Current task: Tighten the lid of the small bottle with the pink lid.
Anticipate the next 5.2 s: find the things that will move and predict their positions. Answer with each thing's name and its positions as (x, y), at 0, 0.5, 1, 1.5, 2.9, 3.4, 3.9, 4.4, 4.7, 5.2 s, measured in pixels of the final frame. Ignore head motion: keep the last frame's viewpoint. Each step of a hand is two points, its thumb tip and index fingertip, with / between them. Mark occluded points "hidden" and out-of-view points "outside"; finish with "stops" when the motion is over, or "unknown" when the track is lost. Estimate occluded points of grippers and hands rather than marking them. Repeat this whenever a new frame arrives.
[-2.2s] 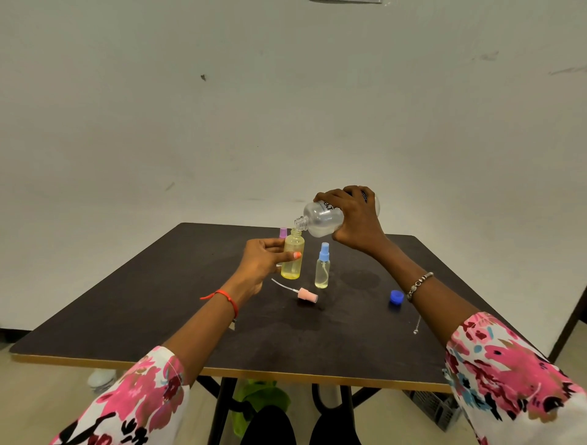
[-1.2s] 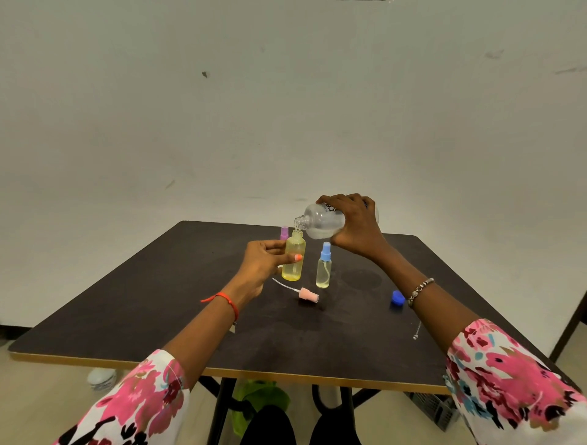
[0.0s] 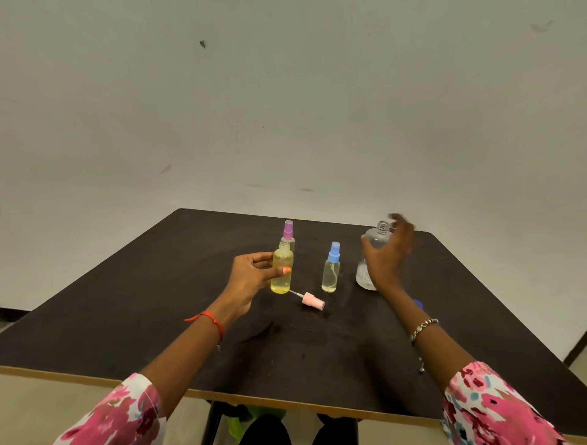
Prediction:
small bottle of yellow liquid: (282, 270) (277, 260) (290, 258) (297, 256) (299, 258) (295, 258) (290, 256) (292, 254) (293, 255) (284, 258)
pink spray lid with tube: (313, 301) (313, 274) (336, 176) (307, 211) (301, 222) (299, 222) (296, 221) (293, 217) (296, 217) (285, 222)
left hand: (287, 271)/(281, 255) (284, 263)/(275, 246) (298, 263)/(288, 245) (303, 259)/(292, 240) (304, 258)/(297, 241) (302, 260)/(294, 243) (297, 257)/(288, 240) (295, 255)/(288, 238) (300, 254)/(293, 239) (284, 258)/(286, 243)
right hand: (355, 241)/(372, 224) (310, 278)/(306, 273) (327, 180)/(328, 182) (300, 220)/(307, 218) (298, 234)/(295, 223) (292, 233)/(292, 224) (293, 234)/(290, 224) (289, 231)/(287, 219) (279, 227)/(302, 235) (277, 232)/(274, 227)

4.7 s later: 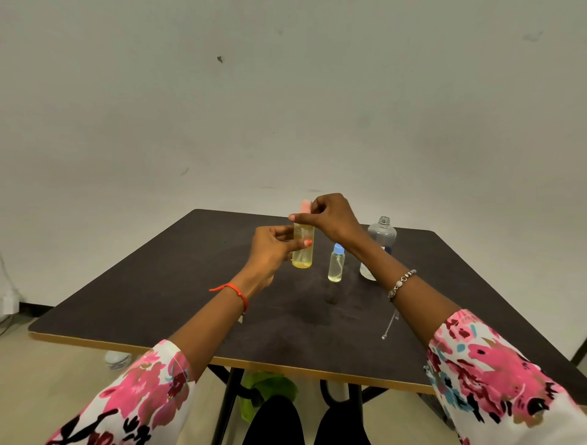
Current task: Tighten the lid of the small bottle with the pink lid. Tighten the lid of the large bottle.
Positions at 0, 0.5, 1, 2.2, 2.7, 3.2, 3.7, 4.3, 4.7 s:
small bottle of yellow liquid: (303, 245) (294, 247) (273, 253) (258, 264) stops
pink spray lid with tube: (305, 209) (295, 214) (275, 225) (258, 241) stops
blue screw cap: (411, 295) (411, 295) (411, 295) (411, 295) (413, 269) (414, 243) (392, 211) stops
left hand: (309, 242)/(302, 230) (294, 246)/(296, 232) (279, 252)/(272, 237) (263, 266)/(254, 251) (310, 237)/(278, 207) (402, 245)/(372, 217) (398, 239)/(377, 221) stops
right hand: (290, 218)/(310, 226) (289, 222)/(286, 219) (264, 230)/(273, 232) (327, 273)/(336, 262) (386, 268)/(393, 263) (411, 249)/(409, 237) (383, 216)/(387, 211) (379, 218)/(389, 209) (378, 219)/(387, 216)

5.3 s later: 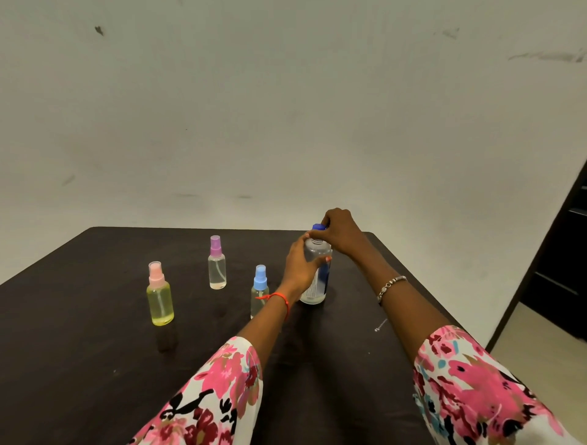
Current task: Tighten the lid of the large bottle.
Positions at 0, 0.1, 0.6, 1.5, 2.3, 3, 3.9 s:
large clear plastic bottle: (316, 270) (317, 269) (317, 270) (317, 270) (316, 271) (316, 270) (329, 284)
blue screw cap: (318, 228) (319, 229) (319, 229) (319, 232) (318, 232) (317, 232) (335, 244)
left hand: (329, 256)/(313, 235) (328, 256)/(312, 235) (328, 256)/(312, 235) (328, 257)/(310, 235) (328, 259)/(311, 235) (328, 259)/(311, 236) (345, 275)/(314, 248)
right hand: (309, 236)/(322, 230) (310, 238)/(318, 225) (303, 234)/(325, 237) (309, 227)/(318, 229) (318, 234)/(311, 227) (316, 233)/(312, 223) (333, 248)/(327, 230)

